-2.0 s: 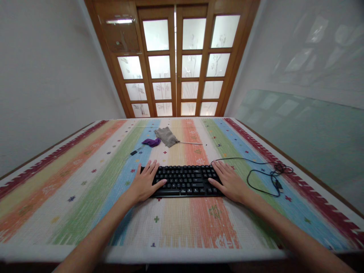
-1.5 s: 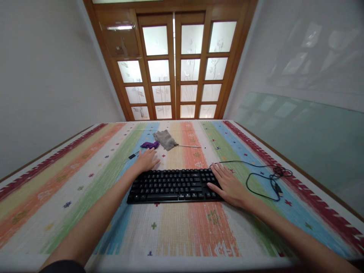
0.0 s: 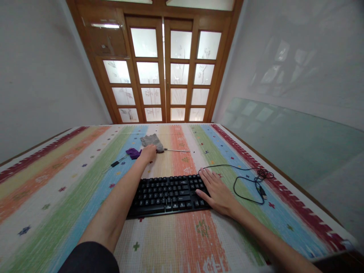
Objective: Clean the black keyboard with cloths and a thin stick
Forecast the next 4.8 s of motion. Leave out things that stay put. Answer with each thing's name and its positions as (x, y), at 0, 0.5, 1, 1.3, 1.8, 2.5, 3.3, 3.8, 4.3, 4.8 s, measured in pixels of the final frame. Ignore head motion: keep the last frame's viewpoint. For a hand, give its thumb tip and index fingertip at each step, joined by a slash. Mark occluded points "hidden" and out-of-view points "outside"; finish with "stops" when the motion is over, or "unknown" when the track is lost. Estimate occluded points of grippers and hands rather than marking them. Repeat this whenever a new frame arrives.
gray cleaning cloth: (152, 142) (151, 140) (138, 156) (142, 164) (145, 188) (142, 196) (143, 195) (147, 191) (147, 191) (151, 187)
left hand: (155, 152)/(157, 151) (143, 132)/(142, 134) (125, 147)/(123, 150) (119, 153)/(123, 154) (114, 173)/(123, 174) (114, 201)/(114, 192) (120, 205)/(120, 193) (126, 216)/(113, 191) (131, 218)/(109, 190) (131, 218)/(112, 189)
right hand: (197, 192)/(196, 172) (197, 190)/(197, 172) (188, 181)/(186, 171) (155, 175)/(157, 153) (134, 177)/(144, 176) (139, 174)/(142, 175) (136, 164)/(138, 165) (113, 222)/(113, 194) (114, 221)/(119, 186) (121, 198)/(116, 186)

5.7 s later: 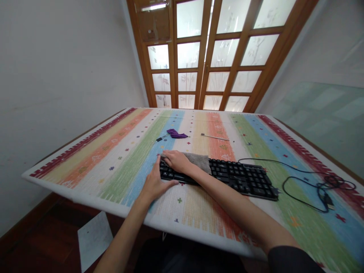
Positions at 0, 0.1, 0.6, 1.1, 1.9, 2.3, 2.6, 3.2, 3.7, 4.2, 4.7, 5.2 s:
gray cleaning cloth: (190, 162) (190, 162) (191, 162) (189, 163) (188, 159) (186, 158) (186, 158) (190, 157) (204, 160) (222, 165) (241, 168) (233, 155)
right hand: (164, 159)/(160, 158) (164, 160)/(161, 158) (164, 164)/(160, 161) (164, 180)/(159, 179) (170, 163)/(159, 159) (165, 167)/(160, 168) (167, 167)/(162, 167) (180, 164)/(173, 166) (196, 168)/(186, 171) (216, 174)/(205, 175) (236, 180)/(222, 178) (237, 160)/(231, 161)

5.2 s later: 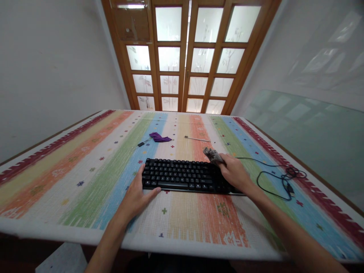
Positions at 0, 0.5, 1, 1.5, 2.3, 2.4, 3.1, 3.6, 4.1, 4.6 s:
gray cleaning cloth: (215, 156) (175, 155) (167, 158) (171, 157) (185, 160) (189, 161) (218, 162) (232, 156) (223, 164) (218, 162)
right hand: (219, 161)/(214, 163) (172, 156)/(168, 156) (153, 166)/(144, 164) (165, 166)/(150, 163) (193, 167)/(176, 166) (198, 168)/(180, 166) (232, 173)/(213, 166) (236, 160)/(230, 160) (213, 171)/(210, 160) (213, 166)/(211, 163)

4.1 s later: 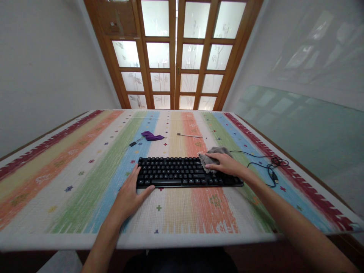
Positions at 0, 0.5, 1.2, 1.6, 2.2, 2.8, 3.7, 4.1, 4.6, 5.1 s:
right hand: (205, 165)/(202, 155) (205, 161)/(203, 158) (201, 158)/(204, 160) (202, 154)/(205, 157) (207, 155)/(209, 157) (205, 159)/(210, 159) (213, 167)/(207, 158) (213, 162)/(207, 158) (209, 166)/(204, 158) (209, 160)/(213, 159)

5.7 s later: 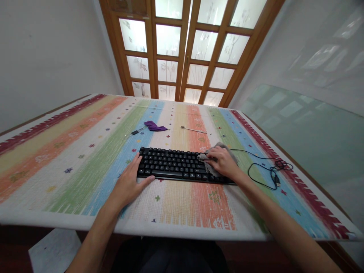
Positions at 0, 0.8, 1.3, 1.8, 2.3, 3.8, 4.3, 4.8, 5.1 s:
gray cleaning cloth: (215, 160) (166, 155) (161, 151) (173, 154) (193, 158) (217, 169) (216, 172) (163, 167) (162, 166)
left hand: (151, 176)/(144, 155) (151, 175)/(140, 154) (150, 175)/(140, 157) (150, 175)/(139, 155) (150, 174)/(139, 155) (150, 174)/(139, 155) (150, 174)/(139, 154) (140, 173)/(131, 152) (137, 172)/(128, 150)
right hand: (204, 161)/(206, 163) (154, 147)/(156, 147) (142, 154)/(140, 156) (163, 155)/(160, 157) (188, 157)/(184, 161) (198, 185)/(200, 189) (205, 183)/(198, 185) (138, 171)/(137, 172) (136, 174)/(134, 175)

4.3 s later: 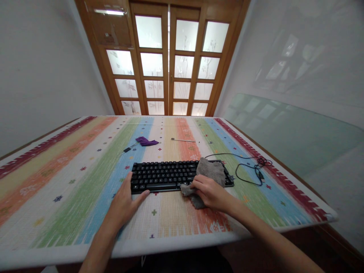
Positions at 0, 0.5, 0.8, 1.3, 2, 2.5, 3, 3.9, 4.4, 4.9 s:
gray cleaning cloth: (206, 177) (158, 180) (156, 179) (178, 181) (204, 182) (191, 185) (159, 178) (183, 192) (197, 190) hidden
left hand: (145, 189)/(133, 171) (135, 190)/(124, 170) (132, 190)/(122, 168) (146, 191)/(130, 170) (145, 190)/(130, 171) (145, 190)/(130, 172) (136, 190)/(125, 171) (143, 191)/(135, 175) stops
right hand: (198, 190)/(192, 193) (133, 188)/(132, 189) (131, 192)/(129, 193) (166, 187)/(161, 192) (196, 185)/(192, 190) (179, 183)/(176, 185) (130, 185)/(130, 185) (174, 184)/(161, 180) (194, 184)/(181, 181) unknown

